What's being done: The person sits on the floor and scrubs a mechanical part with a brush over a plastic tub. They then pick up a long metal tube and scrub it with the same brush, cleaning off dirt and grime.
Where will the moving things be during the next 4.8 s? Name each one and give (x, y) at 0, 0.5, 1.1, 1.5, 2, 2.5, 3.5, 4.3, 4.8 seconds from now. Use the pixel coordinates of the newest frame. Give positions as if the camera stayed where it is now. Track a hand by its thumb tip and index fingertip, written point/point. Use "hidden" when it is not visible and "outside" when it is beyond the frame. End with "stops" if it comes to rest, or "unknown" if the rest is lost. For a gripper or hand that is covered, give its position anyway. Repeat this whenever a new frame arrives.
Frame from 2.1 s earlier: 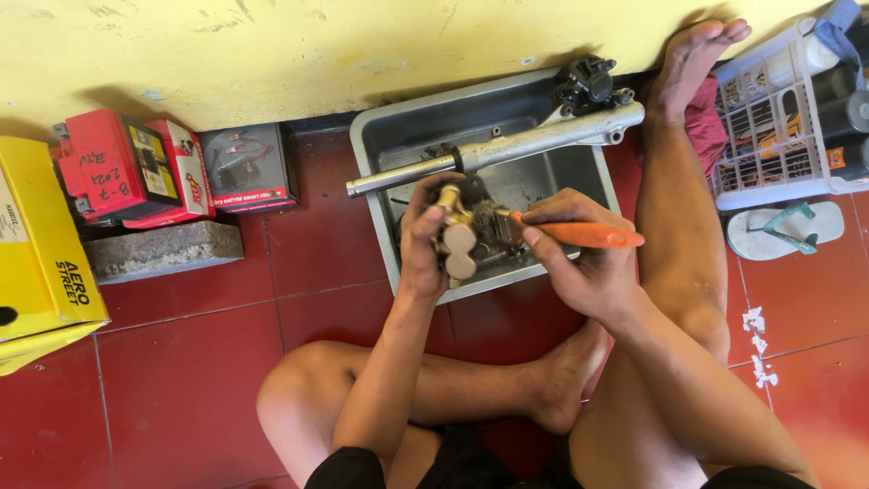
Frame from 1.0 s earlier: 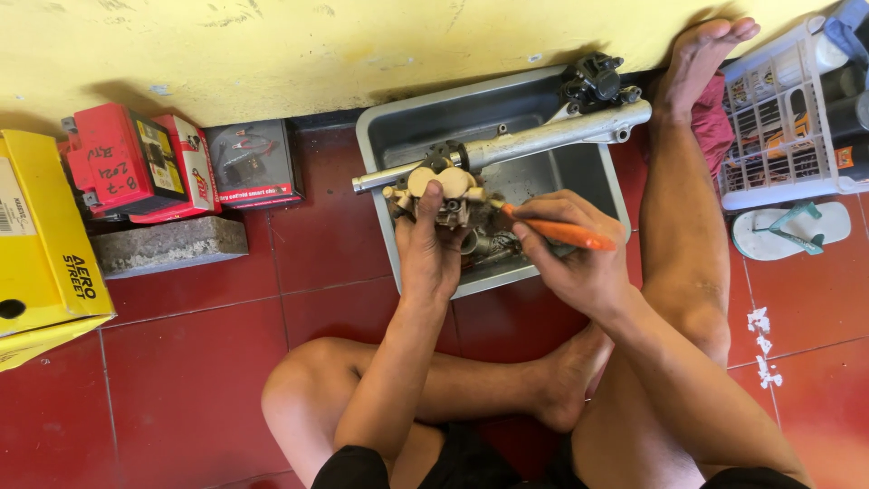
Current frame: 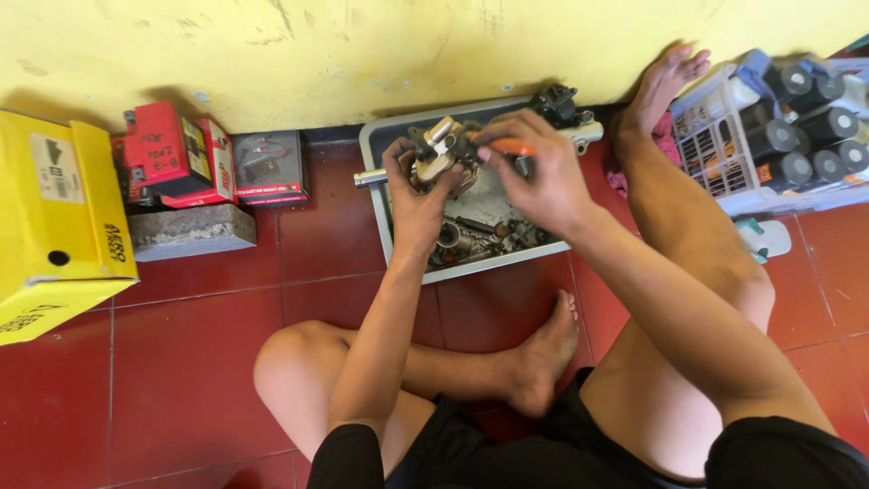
gold brake caliper: (443, 153) (443, 155) (446, 162) (448, 155) (466, 148) (474, 124) (454, 160) (412, 155) (434, 159)
orange-handled brush: (502, 145) (528, 183) (538, 220) (539, 209) (572, 196) (582, 153) (509, 142) (518, 147) (531, 145)
left hand: (459, 163)/(414, 141) (454, 157)/(406, 136) (463, 167)/(415, 137) (465, 162)/(417, 129) (485, 158)/(432, 122) (492, 126)/(439, 96) (447, 147)/(438, 145) (359, 137)/(406, 141) (399, 141)/(425, 146)
right hand: (483, 149)/(490, 152) (511, 181)/(501, 176) (520, 206)/(506, 199) (524, 201)/(507, 197) (552, 191)/(540, 184) (556, 149)/(546, 146) (476, 144)/(482, 133) (489, 168)/(493, 158) (496, 151)/(505, 138)

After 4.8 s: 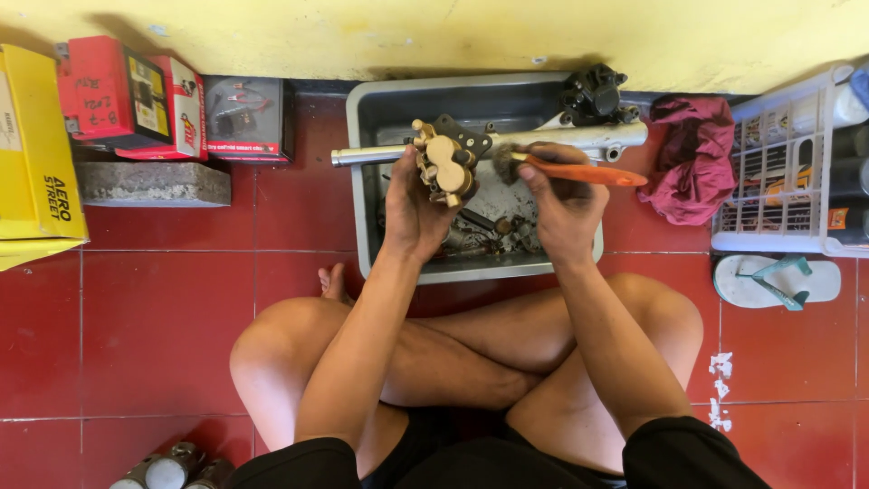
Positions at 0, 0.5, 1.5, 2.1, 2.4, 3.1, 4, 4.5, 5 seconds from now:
gold brake caliper: (447, 160) (430, 184) (419, 178) (440, 185) (446, 187) (438, 186) (453, 195) (441, 188) (441, 190)
orange-handled brush: (568, 171) (526, 194) (509, 227) (543, 195) (547, 192) (531, 201) (549, 182) (541, 204) (545, 188)
left hand: (403, 140)/(440, 136) (390, 140)/(442, 124) (389, 155)/(424, 140) (413, 167)/(455, 152) (414, 169)/(460, 156) (406, 172)/(436, 152) (423, 177)/(463, 167) (412, 170)/(446, 158) (411, 173)/(454, 161)
right hand: (522, 170)/(536, 156) (478, 193)/(495, 176) (462, 214)/(461, 208) (468, 198)/(488, 175) (487, 186)/(496, 171) (469, 202)/(478, 182) (486, 185)/(493, 172) (476, 204)/(481, 193) (482, 193)/(486, 180)

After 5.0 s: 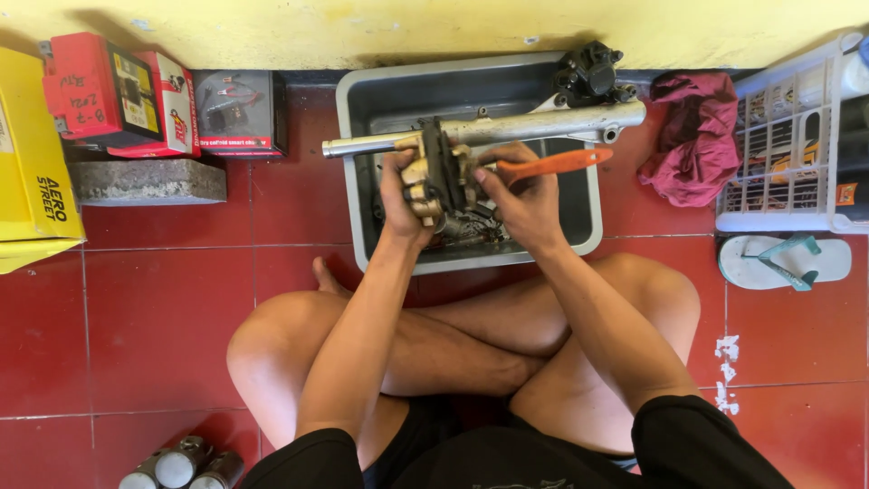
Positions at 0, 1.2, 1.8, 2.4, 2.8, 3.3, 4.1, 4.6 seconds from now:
gold brake caliper: (434, 171) (448, 191) (477, 205) (458, 182) (458, 180) (452, 179) (440, 175) (444, 181)
orange-handled brush: (542, 164) (514, 223) (547, 164) (546, 169) (537, 157) (532, 169) (521, 219) (539, 183)
left hand: (403, 155)/(447, 140) (439, 149)/(426, 168) (481, 200)/(491, 173) (439, 157)/(456, 160) (439, 162)/(455, 149) (432, 170)/(455, 140) (424, 138)/(414, 157) (426, 161)/(436, 151)
right hand: (477, 172)/(481, 159) (480, 174)/(475, 167) (487, 197)/(476, 181) (485, 178)/(484, 167) (488, 203)/(496, 198) (481, 203)/(487, 199) (470, 186)/(477, 170) (476, 168)/(494, 158)

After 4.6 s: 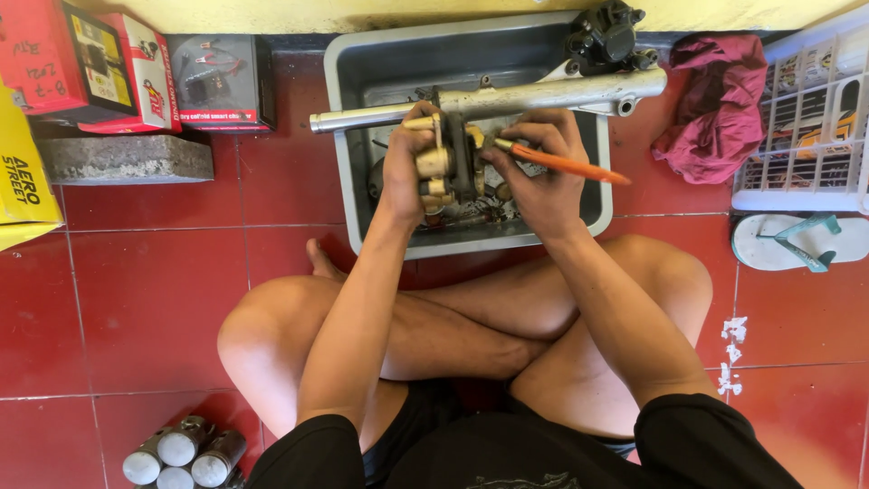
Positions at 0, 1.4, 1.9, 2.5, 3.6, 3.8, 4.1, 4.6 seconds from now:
gold brake caliper: (449, 158) (452, 160) (427, 149) (474, 147) (456, 168) (468, 176) (468, 174) (475, 175)
orange-handled brush: (554, 162) (550, 157) (554, 142) (599, 131) (533, 179) (553, 140) (533, 160) (579, 135)
left hand: (430, 135)/(441, 124) (441, 125)/(445, 132) (362, 115)/(407, 104) (404, 107)/(456, 114) (407, 125)/(460, 130) (422, 132)/(472, 136) (421, 128)/(473, 129) (433, 134)/(477, 129)
right hand: (484, 143)/(506, 133) (476, 181)/(483, 168) (498, 142)/(496, 132) (510, 148)/(525, 130) (475, 191)/(488, 172) (487, 170)/(504, 153) (477, 178)/(494, 163) (518, 142)/(531, 129)

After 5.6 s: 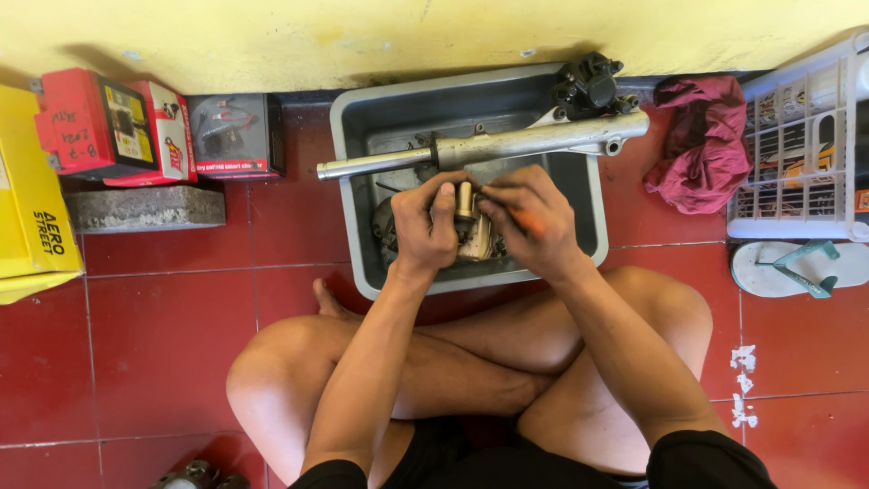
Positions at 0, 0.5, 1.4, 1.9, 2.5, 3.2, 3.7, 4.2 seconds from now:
gold brake caliper: (468, 223) (434, 206) outside outside outside outside outside hidden
orange-handled brush: (520, 216) (521, 195) outside outside outside outside (688, 415) (522, 162)
left hand: (438, 178)/(475, 176) (376, 163)/(406, 157) outside outside outside outside outside (531, 137)/(511, 122)
right hand: (482, 198)/(485, 189) (485, 200)/(462, 177) outside outside outside outside (631, 369)/(586, 346) (540, 162)/(540, 149)

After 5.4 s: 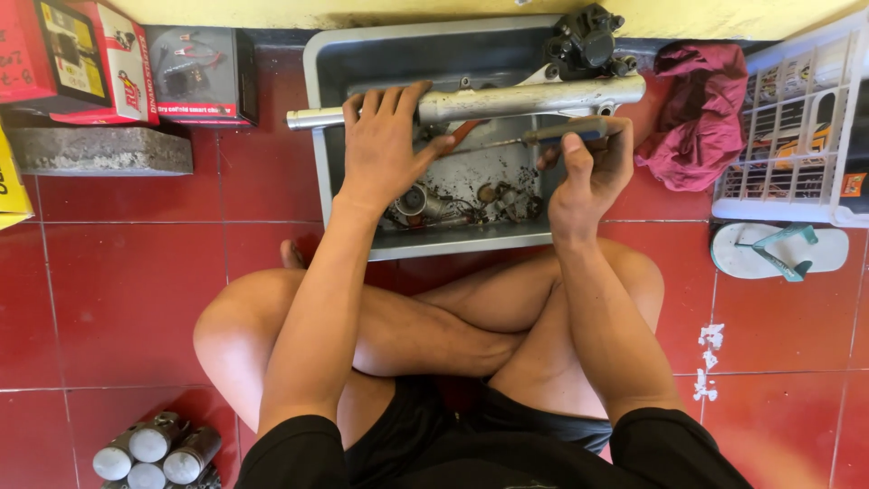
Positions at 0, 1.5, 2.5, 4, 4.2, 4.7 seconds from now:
silver fork tube with black caliper: (470, 103) (471, 116) (469, 128) stops
dark-handled screwdriver: (536, 136) (539, 123) (552, 150) (570, 171) (575, 169) (574, 165)
left hand: (457, 137)/(422, 81) (445, 147)/(398, 132) (437, 174)/(398, 152) (448, 132)/(442, 122) stops
right hand: (574, 141)/(585, 134) (537, 132)/(551, 118) (552, 152)/(558, 144) (479, 142)/(492, 140) stops

